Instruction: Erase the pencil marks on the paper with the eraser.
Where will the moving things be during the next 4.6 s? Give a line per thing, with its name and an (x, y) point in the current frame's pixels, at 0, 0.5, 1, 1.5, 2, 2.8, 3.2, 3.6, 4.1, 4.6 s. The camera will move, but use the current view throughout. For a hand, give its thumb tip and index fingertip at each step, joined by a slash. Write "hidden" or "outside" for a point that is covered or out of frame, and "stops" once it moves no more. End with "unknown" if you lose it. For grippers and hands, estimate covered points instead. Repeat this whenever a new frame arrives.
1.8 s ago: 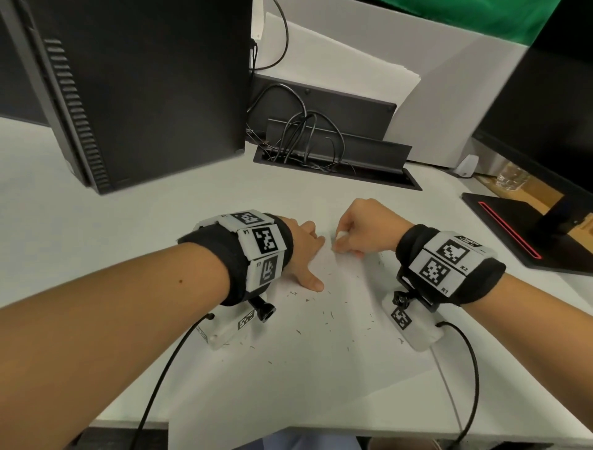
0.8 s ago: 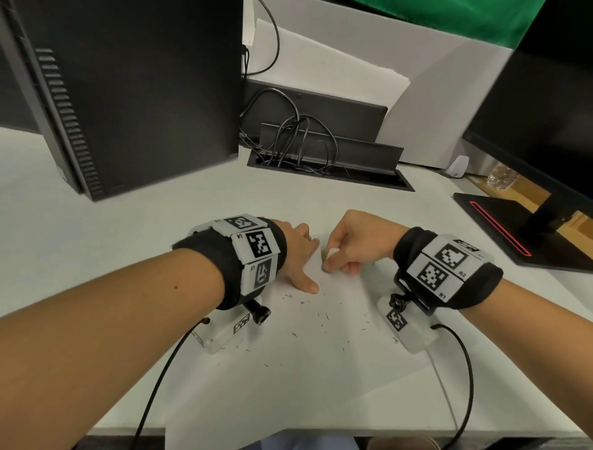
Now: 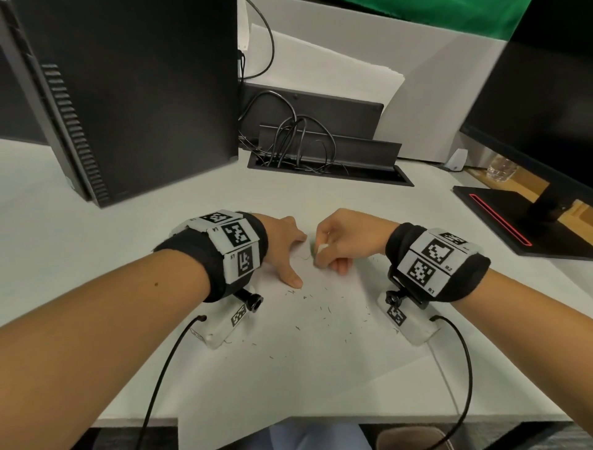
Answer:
small white eraser: (321, 251) (329, 253) (340, 230) (314, 224) (312, 225) (303, 255) (294, 245) (300, 257) (306, 259) (311, 259)
left hand: (302, 285)/(304, 234) (301, 286)/(302, 237) (302, 256)/(305, 229) (311, 225)/(311, 215) (305, 225)/(310, 224) (308, 252)/(306, 247) (300, 243)/(299, 238) (301, 254)/(301, 248) (309, 253)/(307, 249) (309, 255)/(308, 251)
right hand: (319, 262)/(322, 257) (324, 263)/(331, 260) (338, 223)/(340, 226) (316, 225)/(317, 226) (312, 223)/(313, 227) (312, 273)/(303, 227) (311, 274)/(300, 230) (311, 274)/(300, 231) (311, 276)/(298, 233) (311, 275)/(299, 236)

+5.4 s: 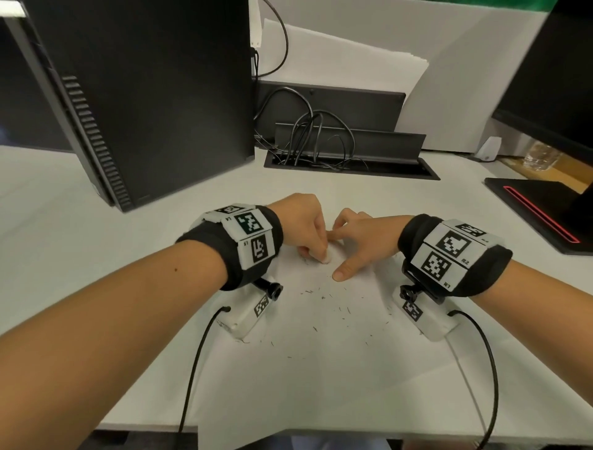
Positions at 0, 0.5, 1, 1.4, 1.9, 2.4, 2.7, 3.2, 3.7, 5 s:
small white eraser: (326, 259) (331, 250) (327, 246) (330, 260) (336, 254) (335, 251) (333, 252) (316, 261) (309, 228) (330, 260)
left hand: (329, 255)/(326, 251) (336, 248)/(335, 244) (331, 245)/(329, 239) (335, 256)/(333, 249) (337, 250)/(335, 244) (336, 246)/(333, 241) (334, 249)/(331, 242) (316, 261)/(312, 254) (312, 227)/(307, 224) (331, 263)/(328, 254)
right hand: (329, 278)/(317, 237) (342, 278)/(325, 235) (341, 276)/(325, 235) (342, 276)/(326, 232) (342, 277)/(327, 235) (341, 278)/(326, 237) (340, 278)/(328, 233) stops

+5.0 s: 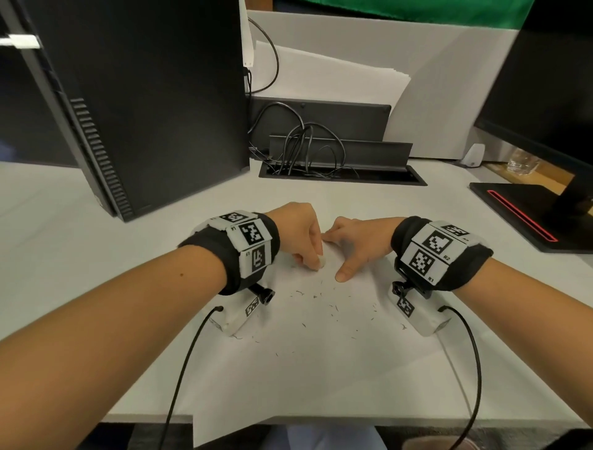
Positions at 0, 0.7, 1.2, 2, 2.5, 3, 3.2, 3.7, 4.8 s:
small white eraser: (321, 263) (314, 227) (319, 240) (327, 224) (324, 236) (324, 225) (324, 229) (327, 235) (335, 233)
left hand: (321, 265)/(319, 257) (313, 233)/(310, 220) (312, 239)/(320, 238) (296, 229)/(314, 223) (317, 225)/(322, 235) (317, 223)/(326, 219) (311, 226)/(320, 212) (319, 228)/(325, 222) (325, 230)/(327, 222)
right hand: (331, 277)/(321, 235) (327, 230)/(314, 221) (327, 235)/(326, 245) (330, 227)/(334, 231) (335, 236)/(325, 237) (321, 220)/(323, 236) (330, 237)/(316, 234) (333, 241)/(328, 233) (340, 239)/(333, 229)

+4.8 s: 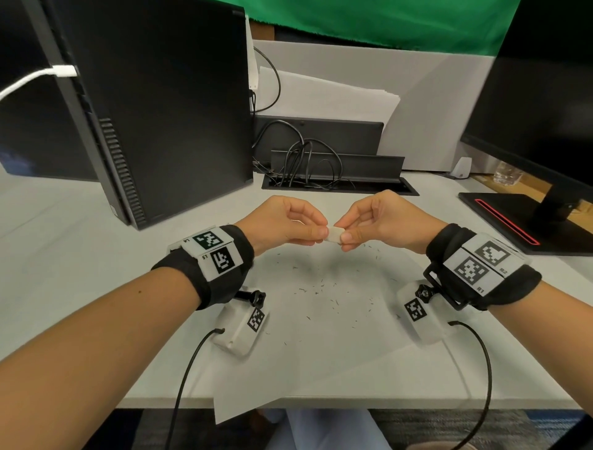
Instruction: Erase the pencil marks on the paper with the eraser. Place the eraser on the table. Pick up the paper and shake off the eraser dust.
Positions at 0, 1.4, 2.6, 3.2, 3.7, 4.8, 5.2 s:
small white eraser: (335, 235) (322, 221) (239, 228) (237, 230) (237, 230) hidden hidden
white sheet of paper: (322, 316) (322, 316) (312, 309) (316, 305) (326, 307) (335, 266) (339, 259)
left hand: (327, 233)/(328, 225) (313, 216)/(317, 218) (242, 228)/(219, 229) (248, 276)/(218, 266) (249, 281)/(226, 261) (265, 220)/(250, 195) (276, 214)/(279, 204)
right hand: (340, 241)/(334, 232) (329, 215)/(326, 214) (348, 260)/(333, 255) (388, 263)/(389, 242) (400, 284)/(413, 268) (398, 243)/(415, 230) (401, 217)/(414, 208)

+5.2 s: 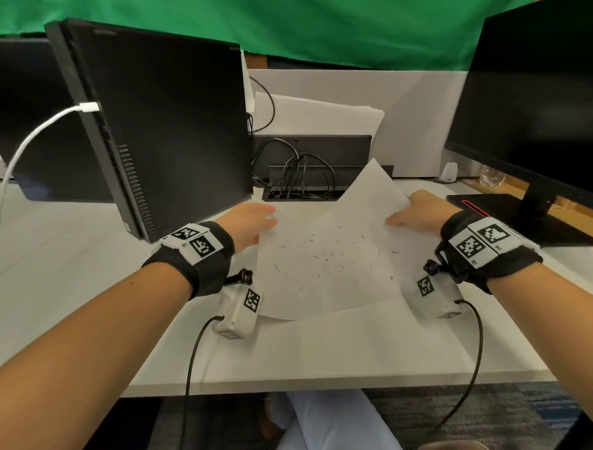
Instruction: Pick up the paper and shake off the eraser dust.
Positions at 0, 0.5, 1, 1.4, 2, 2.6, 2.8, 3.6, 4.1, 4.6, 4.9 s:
white sheet of paper: (332, 255) (331, 221) (329, 205) (343, 192) (336, 188) (339, 163) (342, 163) (342, 157) (334, 168) (334, 154) (338, 146)
left hand: (275, 220)/(277, 212) (277, 196)/(269, 165) (278, 189)/(283, 165) (283, 197)/(296, 173) (279, 206)/(291, 191) (289, 221)/(277, 172) (290, 192)/(278, 166) (280, 190)/(276, 157) (256, 169)/(263, 155) (249, 166)/(246, 146) (266, 183)/(261, 153)
right hand: (388, 217)/(400, 209) (375, 191)/(378, 190) (376, 195)/(374, 192) (380, 200)/(381, 189) (371, 206)/(374, 194) (387, 178)/(388, 169) (388, 179)/(389, 169) (391, 177)/(396, 170) (395, 160)/(400, 156) (396, 172)/(403, 160) (396, 163)/(402, 157)

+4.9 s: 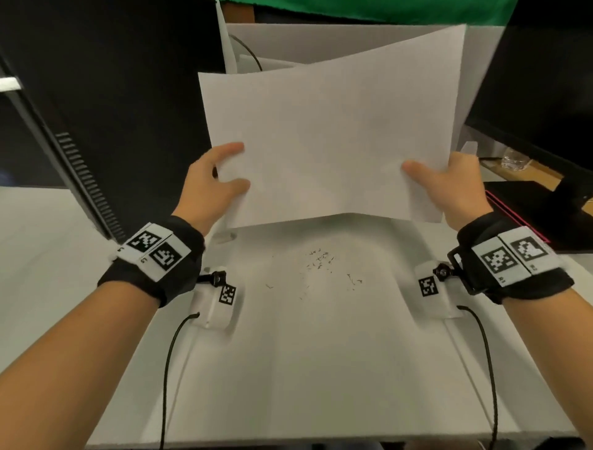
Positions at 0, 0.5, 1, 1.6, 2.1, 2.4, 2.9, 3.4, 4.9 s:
white sheet of paper: (334, 141) (334, 139) (278, 140) (264, 158) (276, 161) (281, 170) (291, 175) (286, 174) (291, 183)
left hand: (246, 181)/(241, 143) (233, 174)/(243, 152) (199, 182)/(200, 159) (199, 197)/(201, 181) (210, 201)/(215, 182) (211, 206)/(216, 188) (226, 211)/(230, 191) (218, 207)/(222, 188) (205, 205)/(213, 196)
right hand: (409, 157)/(416, 147) (424, 150)/(428, 148) (443, 172)/(432, 158) (318, 241)/(322, 234) (311, 222)/(317, 224) (303, 258)/(290, 276) (304, 283)/(317, 275) (308, 266)/(311, 274) (261, 247)/(258, 250)

